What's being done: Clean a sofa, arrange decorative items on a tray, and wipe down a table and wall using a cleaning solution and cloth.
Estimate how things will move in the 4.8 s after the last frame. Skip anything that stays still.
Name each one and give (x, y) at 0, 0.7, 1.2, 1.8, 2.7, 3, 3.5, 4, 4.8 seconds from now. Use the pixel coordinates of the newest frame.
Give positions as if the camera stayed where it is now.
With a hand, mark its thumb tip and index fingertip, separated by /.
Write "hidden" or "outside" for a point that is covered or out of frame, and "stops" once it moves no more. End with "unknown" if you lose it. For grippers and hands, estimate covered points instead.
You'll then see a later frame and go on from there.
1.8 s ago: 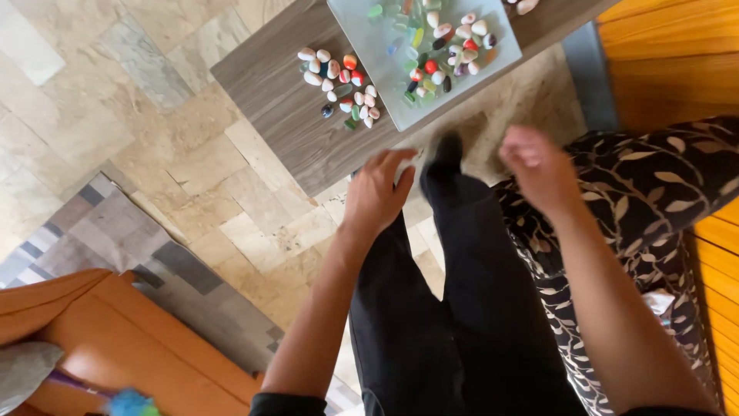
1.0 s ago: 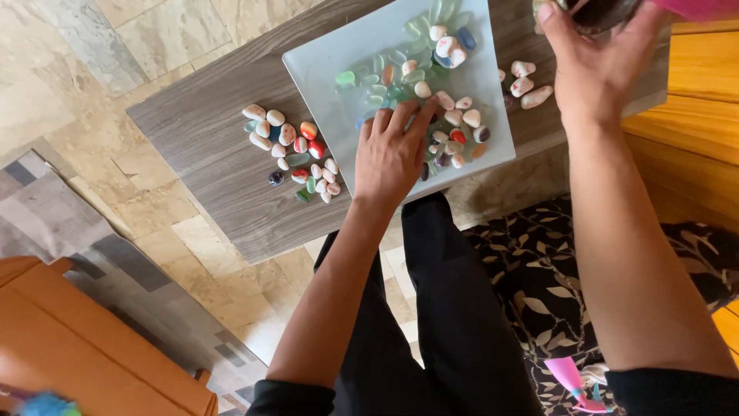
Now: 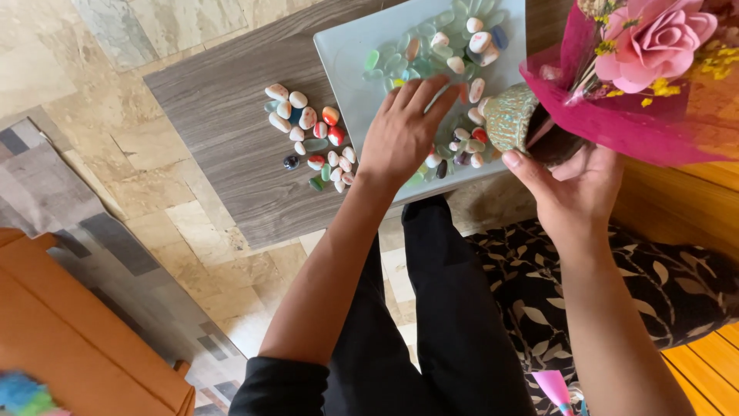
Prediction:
vase with pink-wrapped flower bouquet: (600, 92) (467, 84) (467, 86) (466, 78) stops
long pinkish pebble: (559, 104) (559, 104) (559, 104) (559, 104) (559, 104) (569, 101) (586, 96) hidden hidden
left hand: (435, 115)/(457, 79) (403, 141)/(393, 143) (400, 145)/(394, 125) (426, 167)/(420, 145) (424, 171)/(410, 139) (511, 174)/(521, 138) (542, 112)/(552, 88) (564, 90)/(572, 88) (385, 101)/(380, 86)
right hand: (512, 162)/(571, 100) (415, 153)/(457, 98) (424, 145)/(468, 95) (453, 163)/(462, 142) (526, 142)/(539, 114) (544, 119)/(550, 83) (573, 111)/(587, 79) (588, 116)/(602, 98) (516, 98)/(523, 76)

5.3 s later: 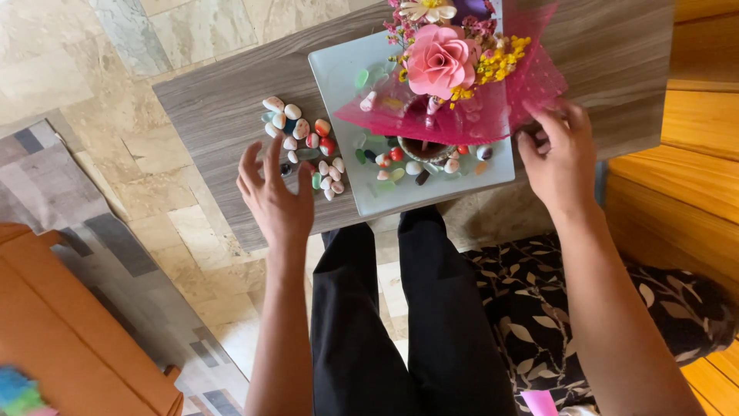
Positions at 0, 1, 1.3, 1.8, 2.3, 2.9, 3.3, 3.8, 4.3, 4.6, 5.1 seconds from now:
dark navy pebble: (285, 169) (287, 180) (288, 184) (320, 150) (355, 113) stops
orange and white pebble: (322, 127) (322, 127) (322, 127) (322, 127) (322, 127) (322, 127) (322, 127) (320, 125) (376, 62) stops
long cream pebble: (273, 131) (273, 131) (273, 131) (273, 131) (273, 131) (273, 131) (273, 131) (273, 131) (268, 131) (265, 131) (303, 114)
left hand: (304, 163)/(282, 136) (310, 187)/(308, 172) (306, 192)/(295, 182) (365, 138)/(355, 116) (300, 155)/(285, 112) (287, 150)/(290, 135) (290, 149)/(290, 141) (326, 124)/(319, 113) (322, 89)/(321, 69) (276, 145)/(260, 110) (307, 118)/(300, 96)
right hand: (523, 134)/(530, 107) (515, 122)/(519, 109) (532, 130)/(539, 107) (482, 120)/(488, 111) (380, 187)/(371, 179) (309, 185)/(311, 165) (321, 192)/(312, 182) (328, 190)/(320, 186) (367, 154)/(375, 129) (321, 191)/(324, 168) (330, 186)/(327, 176)

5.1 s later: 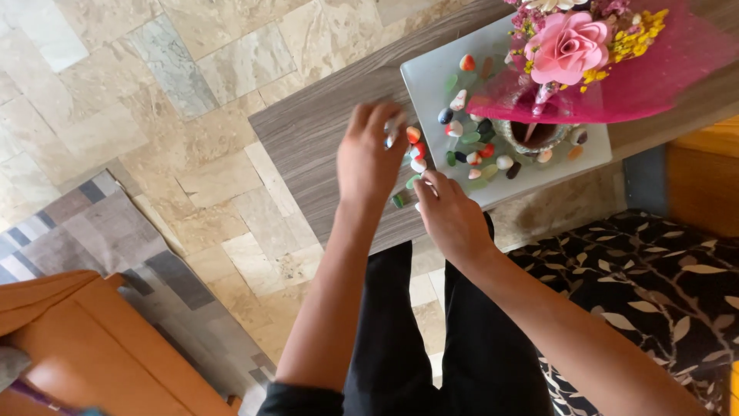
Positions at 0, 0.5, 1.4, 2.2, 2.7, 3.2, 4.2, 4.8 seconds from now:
round white pebble: (381, 124) (381, 124) (381, 124) (381, 124) (381, 124) (381, 124) (381, 124) (391, 137)
long cream pebble: (393, 125) (439, 87) stops
red and white pebble: (418, 150) (418, 150) (418, 150) (418, 150) (418, 150) (404, 150) (492, 165) (495, 158)
left hand: (402, 128)/(397, 107) (404, 128)/(390, 100) (374, 159)/(371, 147) (410, 107)/(395, 82) (404, 165)/(394, 141) (393, 164)/(386, 147) (388, 123)/(378, 100) (396, 148)/(393, 133)
right hand: (424, 191)/(421, 181) (448, 186)/(445, 177) (422, 181)/(414, 174) (573, 30)/(558, 2) (607, 124)/(617, 114) (419, 167)/(407, 144) (491, 171)/(498, 157) (498, 197)/(499, 179)

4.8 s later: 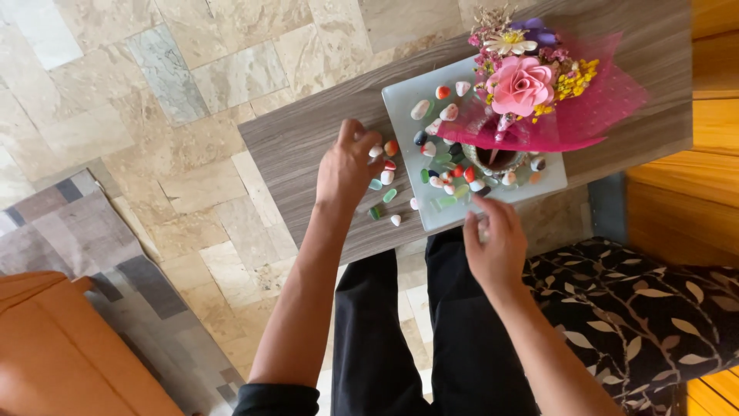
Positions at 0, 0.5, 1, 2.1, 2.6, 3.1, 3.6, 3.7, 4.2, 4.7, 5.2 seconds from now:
dark green glass pebble: (376, 211) (376, 211) (376, 211) (376, 211) (376, 211) hidden hidden hidden hidden (388, 227) (415, 213)
small white pebble: (395, 220) (395, 220) (395, 220) (395, 220) (395, 220) (395, 220) hidden hidden hidden (404, 220) (463, 208)
left hand: (379, 161)/(377, 147) (412, 136)/(408, 123) (439, 111)/(435, 88) (377, 208)/(370, 198) (455, 168)/(446, 152) (383, 207)/(377, 187) (434, 182)/(430, 172) (451, 171)/(447, 158) (434, 179)/(428, 165) (394, 232)/(392, 222) (426, 212)/(421, 203)
right hand: (470, 211)/(471, 195) (472, 256)/(468, 243) (486, 256)/(484, 240) (408, 204)/(405, 193) (494, 194)/(498, 181) (469, 182)/(470, 172) (541, 170)/(557, 156) (538, 161)/(552, 151) (554, 187)/(553, 174) (415, 231)/(406, 214) (455, 214)/(459, 200)

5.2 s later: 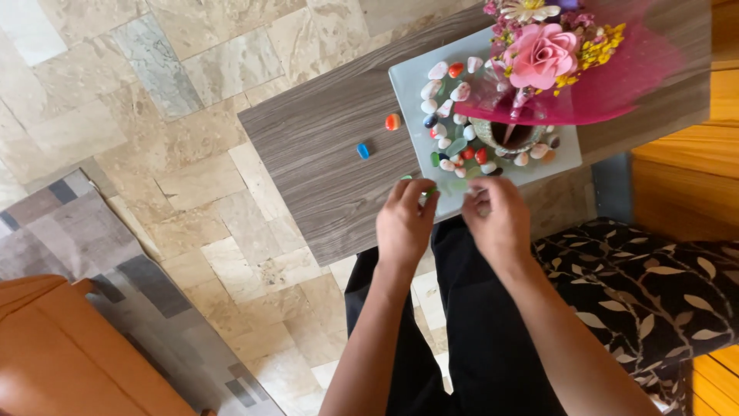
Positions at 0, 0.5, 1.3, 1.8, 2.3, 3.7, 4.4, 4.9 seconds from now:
orange and white pebble: (393, 121) (393, 121) (393, 121) (389, 123) (409, 188) hidden hidden hidden
bright blue glass pebble: (363, 150) (363, 150) (363, 150) (349, 159) (368, 144) hidden (483, 78) (483, 78)
dark green glass pebble: (425, 198) (448, 177) stops
light green glass pebble: (406, 179) (406, 179) (429, 123) hidden hidden hidden hidden hidden
small pinkish-white pebble: (431, 186) (431, 186) (455, 239) (438, 216) (419, 190) hidden hidden hidden
left hand: (436, 196)/(431, 187) (412, 190)/(404, 175) (429, 129)/(427, 126) (360, 157)/(354, 140) (363, 139)/(351, 126) (433, 210)/(426, 189) (507, 197)/(512, 182) (429, 170)/(414, 156)
right hand: (466, 197)/(470, 183) (487, 214)/(484, 200) (455, 249)/(451, 236) (393, 152)/(383, 132) (402, 191)/(403, 184) (600, 97)/(603, 76) (512, 186)/(499, 183) (569, 161)/(571, 146)

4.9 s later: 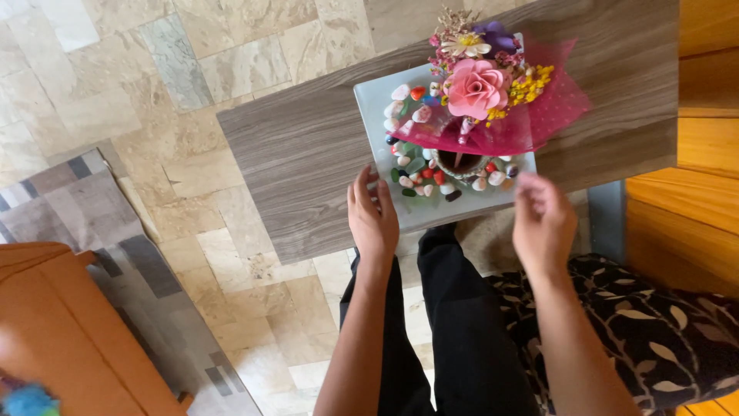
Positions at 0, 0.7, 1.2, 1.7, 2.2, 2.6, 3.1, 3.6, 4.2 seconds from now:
pale blue square tray: (448, 139) (444, 142) (452, 142) (447, 142) (456, 195) (477, 296) outside outside outside
left hand: (382, 184)/(370, 170) (390, 164)/(374, 155) (393, 170)/(379, 156) (393, 170)/(374, 156) (398, 206)/(377, 182) (421, 285)/(411, 253) outside/(451, 397) outside outside
right hand: (519, 190)/(523, 176) (519, 130)/(524, 123) (523, 160)/(539, 147) (526, 137)/(532, 125) (534, 217)/(541, 199) (535, 343)/(545, 323) outside outside outside

